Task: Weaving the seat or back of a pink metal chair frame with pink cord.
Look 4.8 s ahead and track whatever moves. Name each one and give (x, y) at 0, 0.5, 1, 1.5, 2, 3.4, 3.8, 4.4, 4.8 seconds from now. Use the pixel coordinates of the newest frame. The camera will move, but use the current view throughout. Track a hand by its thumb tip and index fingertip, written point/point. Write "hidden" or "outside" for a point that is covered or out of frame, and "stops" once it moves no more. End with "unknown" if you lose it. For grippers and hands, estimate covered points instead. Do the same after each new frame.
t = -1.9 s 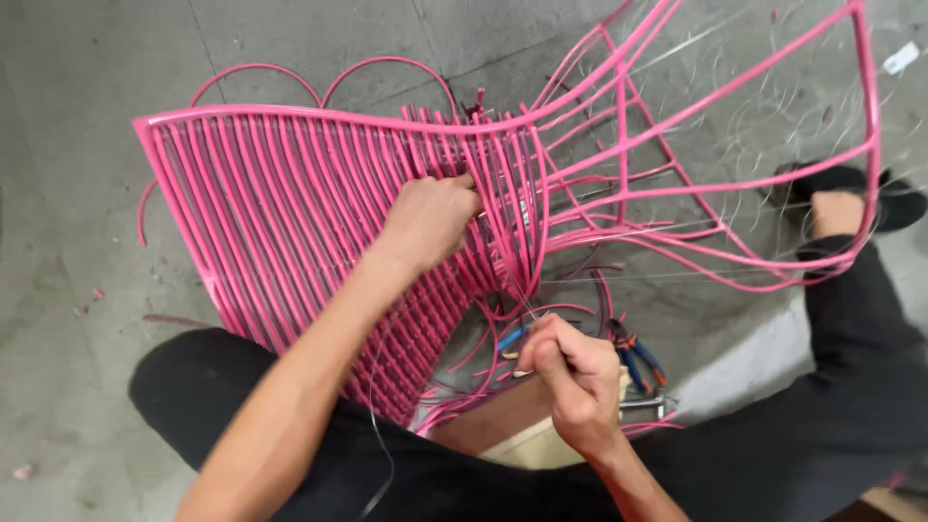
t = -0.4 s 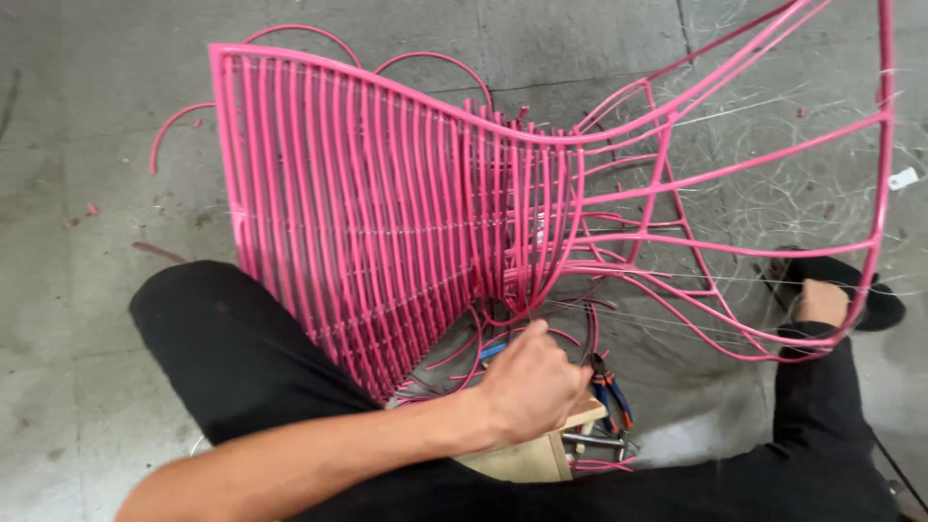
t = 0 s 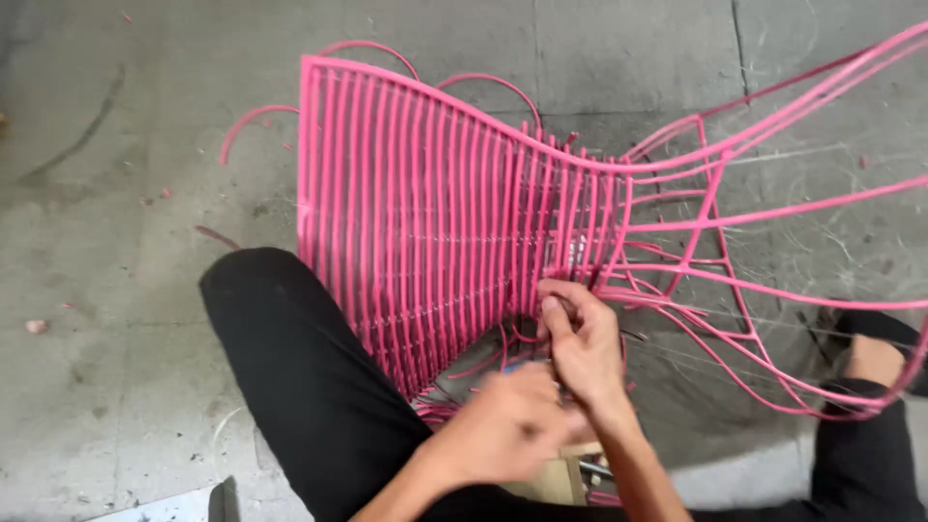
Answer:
clear nylon binding line: (548, 348) (534, 228) (536, 213) (551, 190) (539, 236) (546, 293) (567, 290) (580, 331) (571, 325)
left hand: (573, 422)/(562, 421) (522, 230)/(526, 230) (511, 210)/(517, 231) (509, 214)/(510, 229) (515, 214)/(515, 232) (517, 250)/(522, 250) (541, 287)/(542, 258) (550, 323)/(561, 309) (543, 282)/(541, 244)
right hand: (544, 305)/(536, 288) (566, 230)/(544, 210) (574, 188)/(561, 184) (608, 213)/(554, 200) (595, 224)/(550, 227) (605, 332)/(582, 342) (626, 329)/(595, 338) (596, 354)/(579, 382) (585, 349)/(568, 378)

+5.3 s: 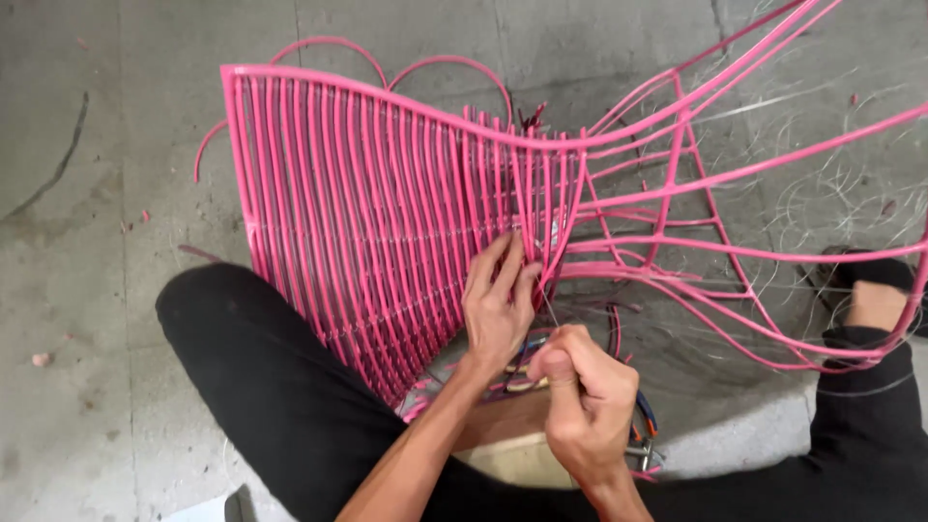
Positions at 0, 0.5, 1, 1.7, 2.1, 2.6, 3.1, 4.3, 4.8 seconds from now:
clear nylon binding line: (550, 309) (553, 310) (558, 306) (557, 297) (577, 295) (566, 203) (527, 169) (524, 232) (520, 236)
left hand: (526, 263)/(516, 232) (509, 250)/(511, 218) (491, 236)/(497, 220) (495, 239)/(498, 223) (495, 240)/(508, 223) (507, 224)/(514, 208) (502, 235)/(505, 200) (515, 218)/(508, 218) (514, 218)/(508, 219)
right hand: (551, 341)/(542, 368) (564, 338)/(552, 368) (578, 328)/(556, 364) (556, 328)/(545, 358) (586, 326)/(575, 359) (616, 116)/(588, 171) (540, 48)/(533, 107) (517, 247)/(513, 233) (514, 247)/(514, 235)

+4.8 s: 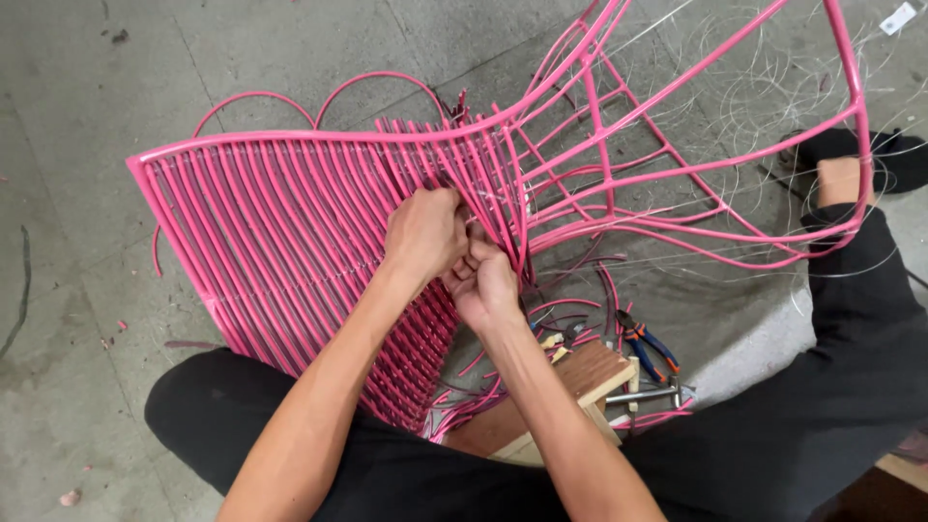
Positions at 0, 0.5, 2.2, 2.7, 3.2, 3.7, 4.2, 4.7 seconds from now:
clear nylon binding line: (473, 229) (527, 271) (698, 448) (695, 463) (509, 363) (483, 354) (471, 295) (473, 285)
left hand: (458, 216)/(454, 218) (461, 224)/(450, 227) (571, 399)/(554, 378) (594, 425)/(560, 418) (596, 432)/(568, 445) (554, 448)/(545, 442) (428, 315)/(435, 261) (407, 274)/(442, 221)
right hand: (473, 241)/(469, 229) (510, 320)/(491, 331) unknown

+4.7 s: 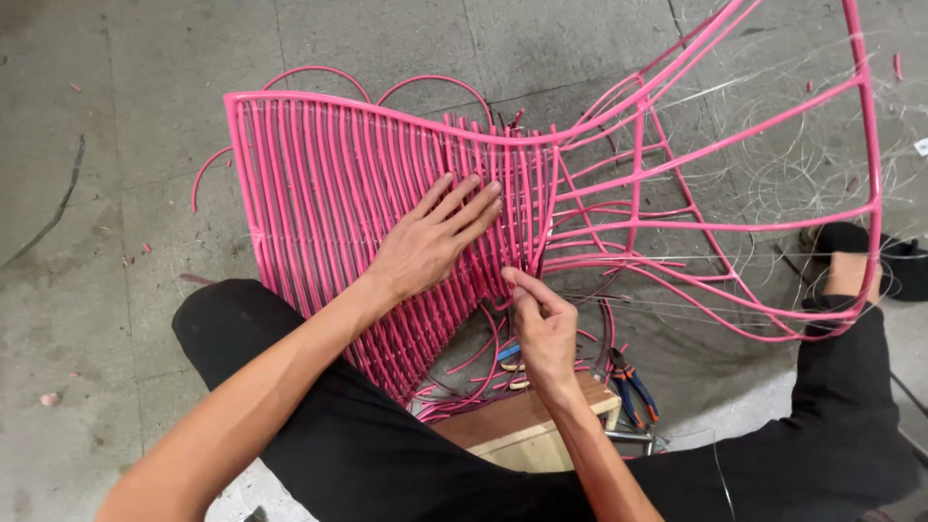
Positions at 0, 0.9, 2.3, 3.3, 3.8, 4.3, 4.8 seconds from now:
clear nylon binding line: (510, 270) (492, 182) (539, 178) (532, 193) (528, 209) (524, 217) (513, 250)
left hand: (452, 245)/(499, 202) (502, 256)/(495, 230) (493, 220)/(511, 205) (507, 205)/(511, 208) (507, 206)/(513, 208) (505, 210)/(508, 202) (505, 210)/(509, 216)
right hand: (517, 290)/(507, 271) (483, 191)/(479, 204) (580, 142)/(568, 134) (597, 178)/(528, 177) (565, 212)/(524, 231) (557, 240)/(527, 264) (499, 281)/(499, 268)

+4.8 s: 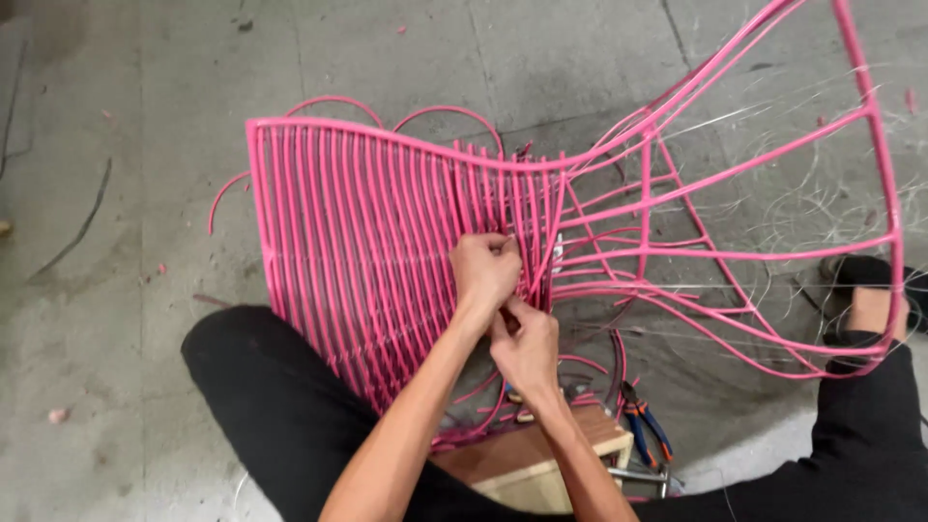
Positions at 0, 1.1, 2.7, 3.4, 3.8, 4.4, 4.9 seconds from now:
clear nylon binding line: (515, 276) (564, 350) (548, 319) (504, 215) (517, 250) (532, 216) (521, 223)
left hand: (508, 236)/(512, 242) (566, 336)/(568, 318) (201, 459)/(202, 413) (505, 223)/(508, 230) (502, 218)/(506, 227) (497, 222)/(501, 228) (495, 224)/(500, 228)
right hand: (500, 306)/(500, 293) (606, 390)/(578, 412) (578, 367)/(561, 398) (551, 180)/(525, 197) (517, 167)/(500, 190) (617, 209)/(572, 227) (575, 191)/(520, 195)

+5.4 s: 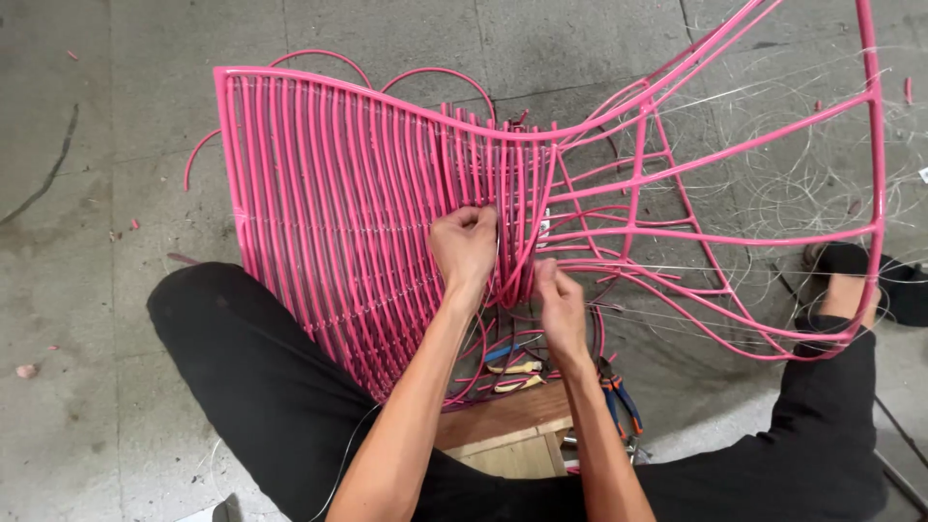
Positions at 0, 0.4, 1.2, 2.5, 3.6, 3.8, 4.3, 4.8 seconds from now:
clear nylon binding line: (508, 239) (477, 287) (511, 251) (517, 290) (520, 309) (524, 307) (518, 239) (498, 141)
left hand: (484, 209)/(489, 217) (485, 207)/(491, 217) (489, 263)/(488, 240) (509, 257)/(505, 234) (499, 271)/(509, 257) (504, 269)/(511, 255) (484, 251)/(491, 223) (496, 256)/(487, 203)
right hand: (547, 262)/(513, 275) (479, 282)/(487, 259) (590, 271)/(572, 279) (533, 306)/(518, 327) (521, 349)/(511, 373) (529, 346)/(519, 371) (558, 220)/(546, 248) (496, 2)/(496, 47)

